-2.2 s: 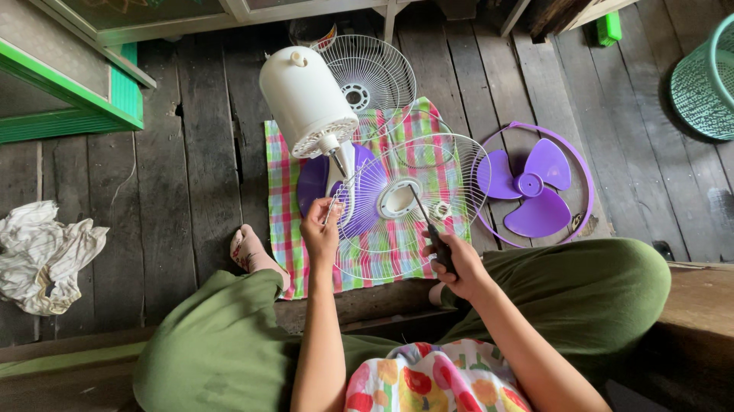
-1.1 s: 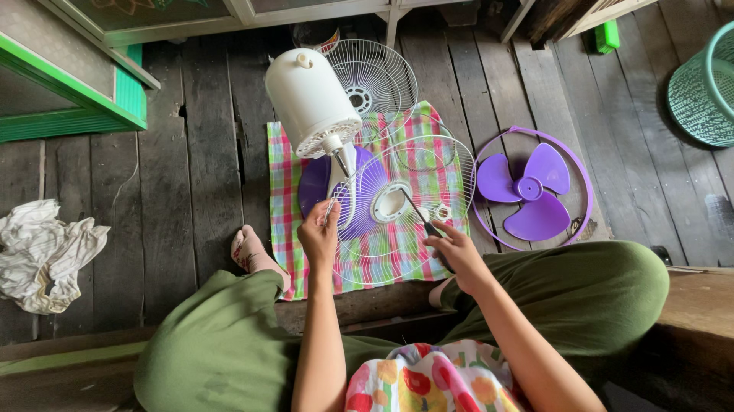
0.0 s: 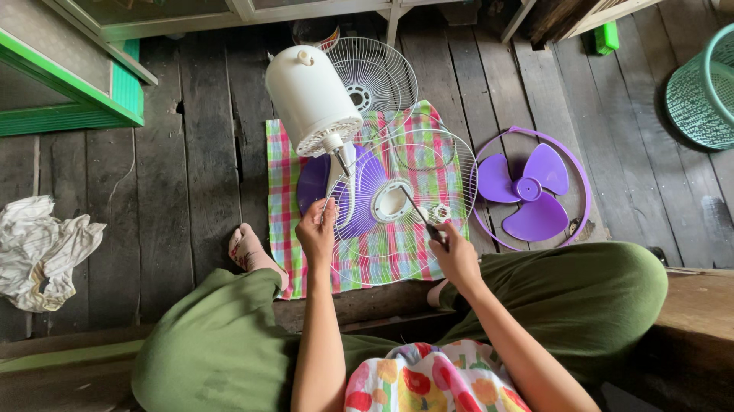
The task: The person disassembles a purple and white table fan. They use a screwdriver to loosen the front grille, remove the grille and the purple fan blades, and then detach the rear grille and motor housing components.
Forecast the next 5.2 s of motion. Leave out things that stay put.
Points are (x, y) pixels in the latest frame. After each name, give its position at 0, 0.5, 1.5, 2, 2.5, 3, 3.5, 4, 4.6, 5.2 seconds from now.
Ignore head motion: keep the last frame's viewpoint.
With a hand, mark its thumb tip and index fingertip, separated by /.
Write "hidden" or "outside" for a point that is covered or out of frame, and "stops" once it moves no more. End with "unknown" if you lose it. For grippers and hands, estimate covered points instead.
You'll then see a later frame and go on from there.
black-handled screwdriver: (429, 227) (429, 228) (433, 227) (437, 227) (429, 231) (423, 230) (422, 231) (424, 230) (427, 229) (427, 251)
right hand: (435, 239)/(440, 233) (439, 236)/(436, 240) (434, 242)/(440, 228) (446, 241)/(448, 238) (443, 236)/(435, 236) (438, 240)/(428, 238) (435, 243)/(431, 239) (438, 239)/(432, 236) (434, 247)/(437, 234) (437, 267)/(438, 254)

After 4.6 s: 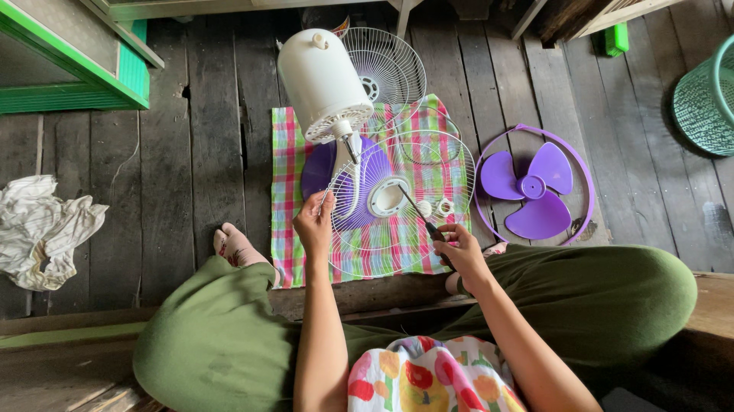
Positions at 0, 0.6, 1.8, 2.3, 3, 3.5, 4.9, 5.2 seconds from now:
black-handled screwdriver: (429, 225) (427, 247) (422, 246) (424, 241) (425, 235) (425, 236) (421, 242) (425, 248)
left hand: (330, 194)/(329, 192) (329, 194)/(327, 193) (327, 196)/(327, 194) (329, 197)/(328, 196) (329, 197)/(328, 197) (330, 197)/(328, 197) (345, 198)/(338, 196) (337, 200)/(335, 201)
right hand: (435, 244)/(438, 231) (436, 264)/(438, 251) (429, 258)/(432, 243) (431, 254)/(435, 240) (431, 249)/(436, 237) (432, 249)/(435, 237) (418, 251)/(425, 243) (435, 245)/(428, 253)

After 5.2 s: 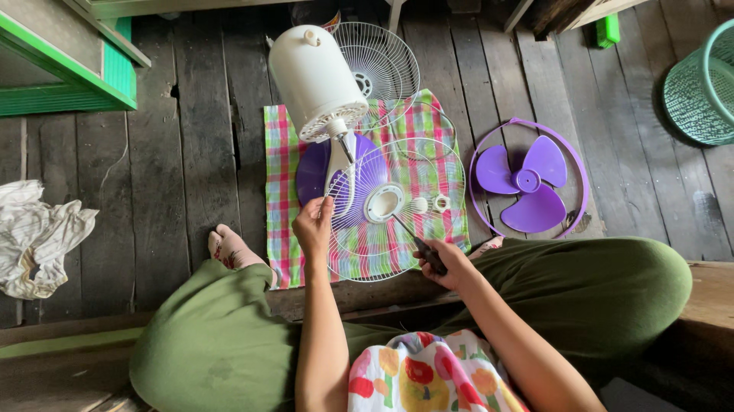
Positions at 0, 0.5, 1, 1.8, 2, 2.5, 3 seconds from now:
white wire fan grille with oval hub: (384, 203) (381, 194) (389, 188) (382, 188) (387, 187) (380, 190) (381, 192)
left hand: (329, 198)/(327, 198) (318, 194)/(320, 194) (311, 193)/(321, 194) (314, 191)/(319, 191) (319, 191)/(323, 191) (320, 191)/(320, 191) (327, 192)/(322, 191)
right hand: (429, 239)/(422, 248) (425, 246)/(423, 234) (425, 240)/(418, 247) (432, 236)/(425, 233) (428, 235)/(423, 241) (432, 236)/(425, 237) (423, 247)/(431, 235)

